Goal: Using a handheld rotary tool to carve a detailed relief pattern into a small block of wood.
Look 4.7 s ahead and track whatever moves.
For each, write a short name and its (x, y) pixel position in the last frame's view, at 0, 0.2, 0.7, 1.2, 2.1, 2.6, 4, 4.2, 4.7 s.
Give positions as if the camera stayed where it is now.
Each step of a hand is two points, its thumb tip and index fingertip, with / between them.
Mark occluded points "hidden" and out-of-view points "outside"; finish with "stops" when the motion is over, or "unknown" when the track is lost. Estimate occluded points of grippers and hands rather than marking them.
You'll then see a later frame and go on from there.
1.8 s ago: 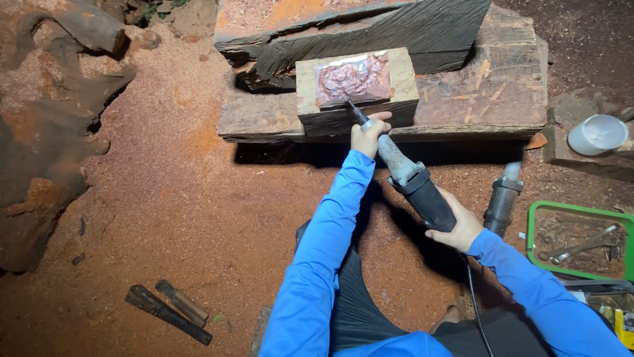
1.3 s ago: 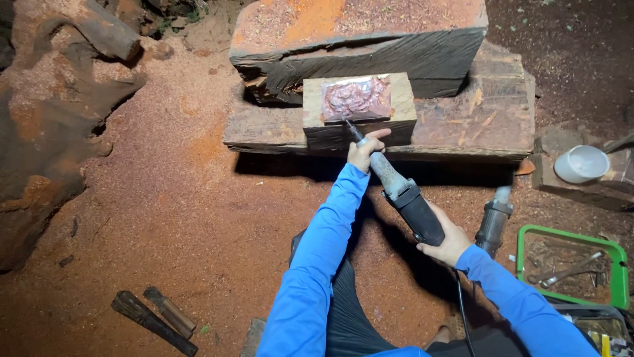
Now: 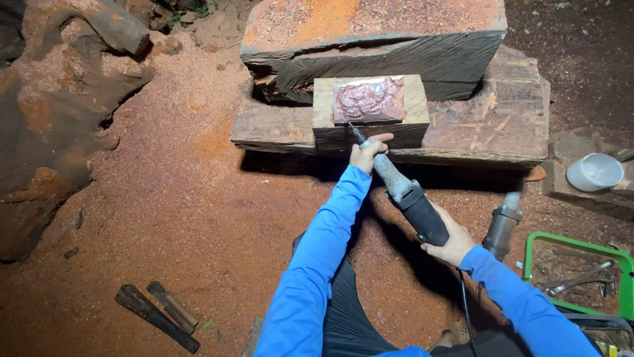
black and silver rotary carving tool: (405, 194) (410, 193) (411, 197) (411, 194) (414, 193) (416, 194) (424, 192) (421, 191) (418, 185)
left hand: (385, 144)/(387, 135) (393, 143)/(393, 134) (399, 145)/(403, 141) (401, 142)/(394, 134) (404, 143)/(401, 134) (406, 143)/(404, 135) (413, 141)/(409, 135) (411, 136)/(407, 130) (404, 131)/(405, 125)
right hand: (415, 249)/(423, 200) (418, 247)/(427, 200) (422, 256)/(432, 209) (419, 253)/(429, 208) (420, 251)/(430, 210) (420, 251)/(431, 209) (428, 248)/(439, 209) (429, 249)/(440, 207) (427, 244)/(439, 200)

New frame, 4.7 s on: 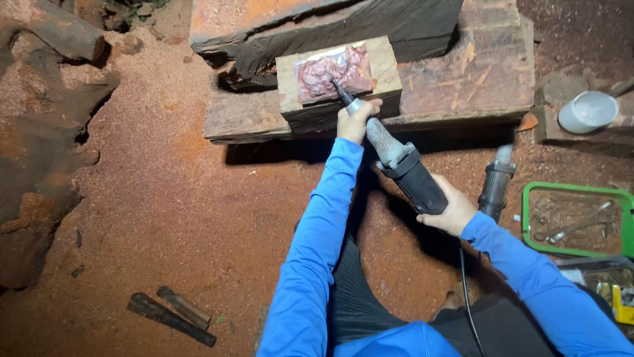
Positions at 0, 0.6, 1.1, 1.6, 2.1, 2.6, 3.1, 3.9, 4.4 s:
black and silver rotary carving tool: (398, 161) (384, 160) (377, 159) (376, 157) (378, 156) (401, 148) (403, 152) (372, 161) (367, 163)
left hand: (378, 106)/(378, 98) (354, 105)/(356, 101) (347, 107)/(352, 98) (347, 104)/(355, 99) (346, 101)/(354, 97) (373, 89)/(370, 92) (377, 90)/(376, 90) (362, 94)/(361, 97) (355, 98)/(358, 95)
right hand: (414, 220)/(421, 173) (411, 218)/(410, 173) (404, 216)/(404, 171) (402, 217)/(402, 172) (402, 218)/(403, 174) (416, 217)/(424, 170) (418, 224)/(426, 176) (374, 232)/(388, 192) (371, 235)/(383, 191)

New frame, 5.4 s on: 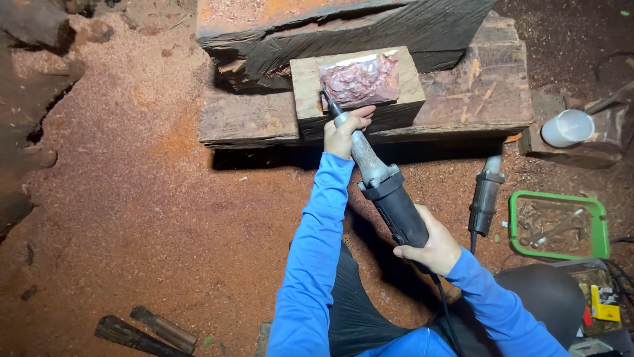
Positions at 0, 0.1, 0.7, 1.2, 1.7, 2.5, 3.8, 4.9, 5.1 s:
black and silver rotary carving tool: (381, 181) (381, 180) (375, 179) (377, 178) (377, 175) (375, 175) (362, 178) stops
left hand: (366, 119)/(367, 106) (364, 117)/(366, 104) (361, 117)/(362, 106) (359, 116)/(361, 105) (358, 114)/(359, 110) (357, 114)/(359, 108) stops
right hand: (389, 250)/(400, 203) (389, 250)/(400, 203) (379, 250)/(392, 203) (383, 247)/(395, 198) (384, 242)/(396, 194) (382, 245)/(394, 199) (362, 248)/(374, 205) stops

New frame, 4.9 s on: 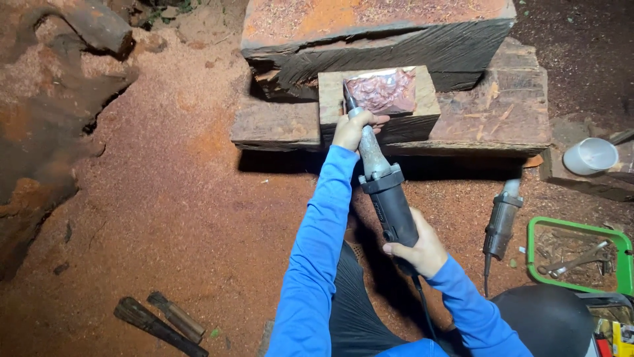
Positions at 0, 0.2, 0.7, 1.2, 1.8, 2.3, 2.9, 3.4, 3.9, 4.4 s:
left hand: (374, 118)/(377, 117) (376, 118)/(377, 116) (381, 117)/(380, 117) (375, 120)/(377, 116) (384, 115)/(382, 118) (379, 119)/(381, 112) (375, 121)/(379, 115) (369, 128)/(380, 117) stops
right hand: (376, 251)/(391, 211) (374, 250)/(389, 211) (378, 253)/(391, 215) (381, 251)/(394, 210) (384, 251)/(393, 215) (383, 253)/(394, 215) (393, 250)/(389, 230) (402, 257)/(389, 227) (403, 256)/(390, 224) (406, 257)/(394, 226)

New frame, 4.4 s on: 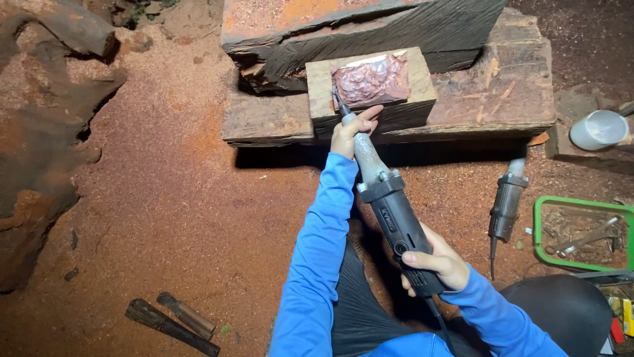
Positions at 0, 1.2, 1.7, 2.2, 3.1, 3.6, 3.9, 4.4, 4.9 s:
black and silver rotary carving tool: (380, 185) (429, 176) (432, 165) (436, 168) (474, 176) (509, 154) (442, 178) (430, 164) (432, 162)
left hand: (364, 127)/(376, 111) (432, 106)/(423, 110) (426, 101)/(417, 104) (432, 104)/(422, 105) (432, 97)/(449, 99) (422, 114)/(384, 96) (439, 110)/(425, 118) (416, 95)/(414, 103) (429, 96)/(416, 103)
right hand: (409, 259)/(396, 225) (423, 247)/(438, 204) (442, 237)/(448, 199) (445, 239)/(450, 209) (493, 258)/(475, 236) (497, 246)/(505, 206) (455, 252)/(455, 214) (443, 234)/(445, 194) (443, 231)/(447, 193)

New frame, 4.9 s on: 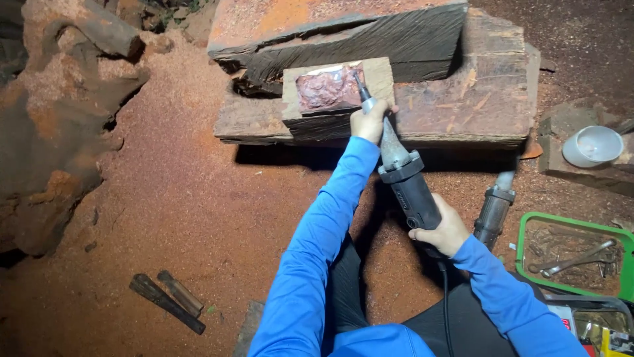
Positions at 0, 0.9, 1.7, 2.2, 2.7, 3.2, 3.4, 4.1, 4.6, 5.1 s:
black and silver rotary carving tool: (400, 167) (408, 169) (408, 168) (411, 169) (411, 168) (411, 166) (409, 167) (416, 160) (407, 162) (402, 173)
left hand: (397, 102)/(390, 108) (398, 105)/(393, 110) (398, 107)/(392, 112) (401, 107)/(395, 112) (403, 106)/(396, 111) (404, 105)/(398, 110) (404, 103)/(399, 108) (405, 98)/(405, 104) (401, 95)/(398, 105) (390, 112)/(388, 117)
right hand: (406, 235)/(415, 198) (409, 236)/(417, 207) (411, 235)/(419, 203) (415, 236)/(423, 202) (412, 235)/(421, 203) (413, 232)/(424, 200) (413, 231)/(423, 198) (424, 227)/(434, 194) (413, 225)/(432, 186) (408, 233)/(422, 197)

